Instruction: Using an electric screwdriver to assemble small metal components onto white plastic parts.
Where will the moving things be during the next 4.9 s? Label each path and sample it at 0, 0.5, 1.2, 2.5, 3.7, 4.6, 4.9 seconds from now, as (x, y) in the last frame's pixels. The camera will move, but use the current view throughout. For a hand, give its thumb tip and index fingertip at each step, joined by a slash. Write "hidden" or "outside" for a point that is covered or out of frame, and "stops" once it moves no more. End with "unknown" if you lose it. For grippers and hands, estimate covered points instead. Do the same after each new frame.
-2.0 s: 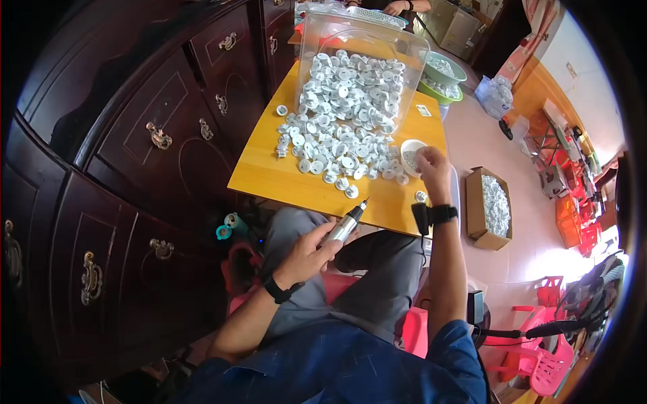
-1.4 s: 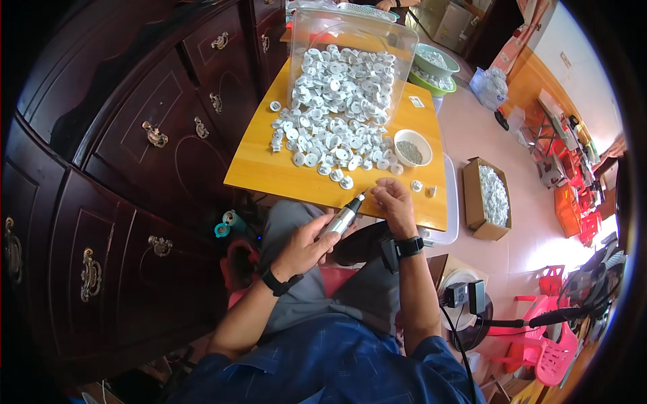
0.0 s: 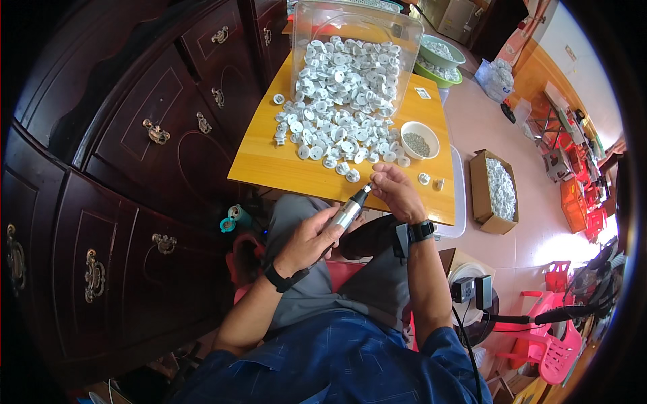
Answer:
silver electric screwdriver: (346, 214) (328, 197) (346, 215) (346, 219) (345, 217) stops
white round plastic part: (353, 176) (352, 175) (382, 184) (377, 188) (426, 181) stops
left hand: (344, 228)/(349, 214) (326, 211)/(328, 196) (344, 231)/(345, 211) (344, 231)/(347, 220) (343, 233)/(345, 217) stops
right hand: (379, 175)/(375, 168) (353, 181)/(354, 166) (380, 181)/(380, 179) (372, 191)/(371, 181) (429, 149)/(428, 146) (409, 147)/(411, 145) (421, 140)/(422, 138)

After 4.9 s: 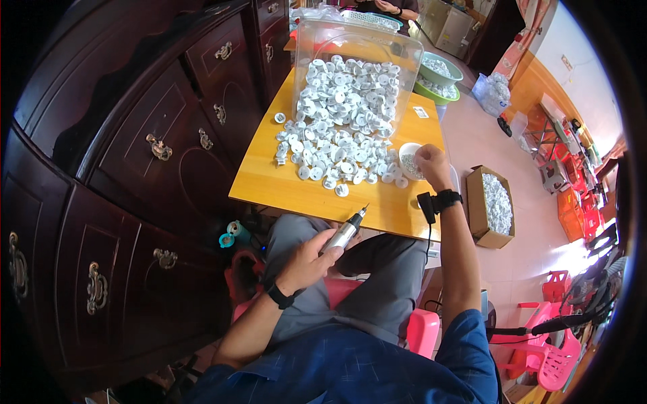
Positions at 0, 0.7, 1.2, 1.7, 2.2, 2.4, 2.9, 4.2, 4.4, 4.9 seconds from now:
white round plastic part: (401, 182) (401, 182) (401, 182) (401, 182) (399, 181) (398, 182) (383, 194) (373, 204) stops
right hand: (416, 158)/(417, 157) (382, 200)/(380, 201) (380, 201)/(381, 198) (382, 200)/(381, 196) (400, 184)/(405, 180) (397, 181)/(403, 180) (382, 193)/(385, 189) (370, 208)/(372, 199) stops

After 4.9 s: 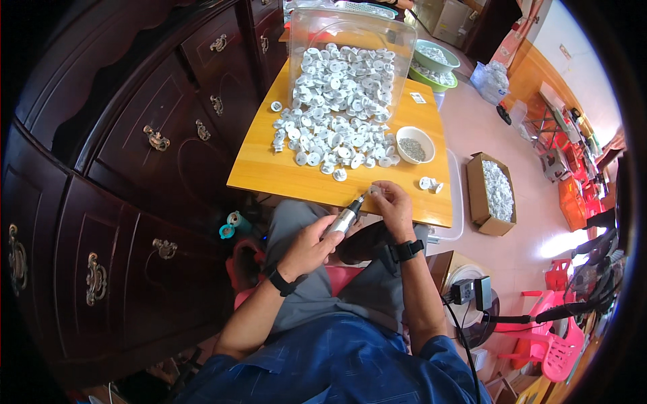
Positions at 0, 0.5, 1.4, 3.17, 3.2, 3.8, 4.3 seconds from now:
white round plastic part: (374, 190) (417, 185) stops
right hand: (374, 194)/(374, 185) (431, 155)/(429, 151) (406, 151)/(410, 149) (381, 182)/(379, 178) (381, 182)/(379, 178) (379, 182)/(375, 176) (377, 180)/(373, 175)

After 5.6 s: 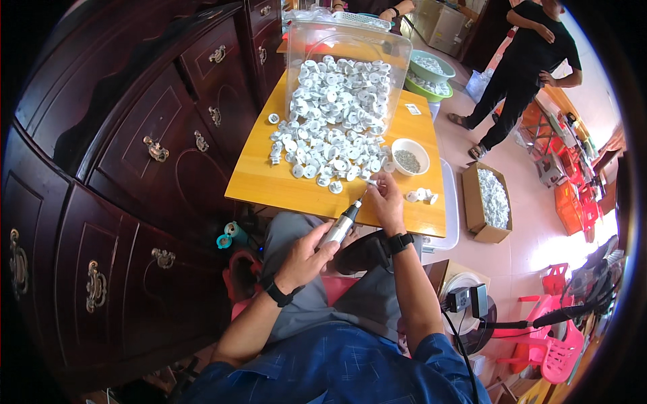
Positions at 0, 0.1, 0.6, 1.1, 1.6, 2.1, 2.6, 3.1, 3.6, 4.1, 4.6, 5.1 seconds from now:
white round plastic part: (373, 184) (369, 188) (363, 194) (362, 195) (361, 196) (361, 198) (397, 195) (408, 204) stops
right hand: (369, 186)/(372, 180) (366, 191)/(368, 183) (361, 194)/(362, 187) (361, 196)/(361, 188) (359, 200)/(360, 191) (358, 202)/(360, 193) (391, 195)/(392, 186) (409, 163)/(407, 159) (402, 158)/(404, 159) (405, 155)/(405, 154) (412, 155)/(412, 157) (374, 192)/(371, 191)

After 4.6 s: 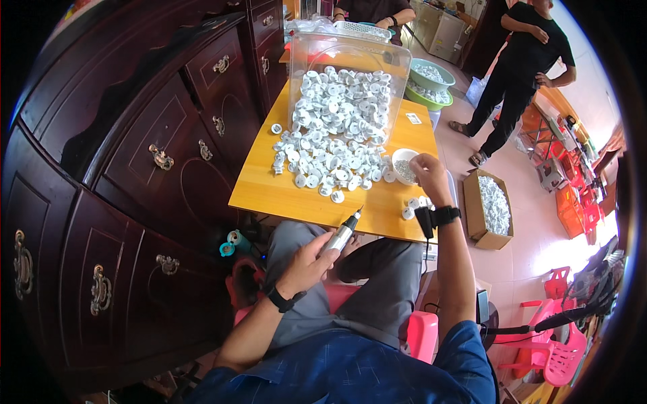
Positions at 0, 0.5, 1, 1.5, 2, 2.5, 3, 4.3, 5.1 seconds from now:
white round plastic part: (389, 176) (389, 176) (389, 176) (389, 176) (389, 176) (389, 176) (389, 176) (406, 178) (376, 198)
left hand: (337, 250)/(339, 236) (340, 252)/(341, 235) (340, 252)/(341, 235) (342, 261)/(345, 243) (345, 265)/(344, 242) (343, 263)/(342, 244) (342, 260)/(342, 241) (337, 253)/(337, 234) (340, 253)/(339, 235)
right hand: (413, 164)/(414, 166) (376, 201)/(373, 200) (373, 202)/(370, 203) (383, 215)/(380, 212) (382, 219)/(381, 215) (381, 216)/(382, 212) (375, 213)/(376, 207) (403, 176)/(405, 175) (373, 198)/(372, 191)

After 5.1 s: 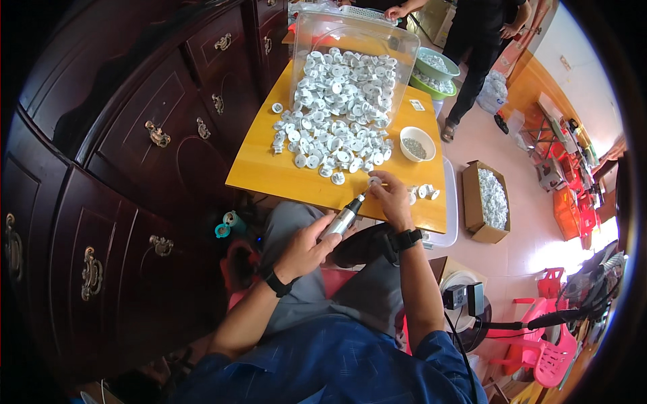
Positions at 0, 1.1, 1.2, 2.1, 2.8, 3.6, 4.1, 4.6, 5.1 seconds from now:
white round plastic part: (375, 182) (364, 190) (364, 191) (373, 192) hidden hidden hidden hidden hidden
right hand: (373, 181)/(372, 175) (362, 191)/(363, 184) (363, 193)/(364, 185) (373, 194)/(374, 188) (435, 182)/(435, 179) (412, 149)/(413, 146) (411, 151)/(413, 148) (409, 141)/(413, 142) (375, 179)/(373, 178)

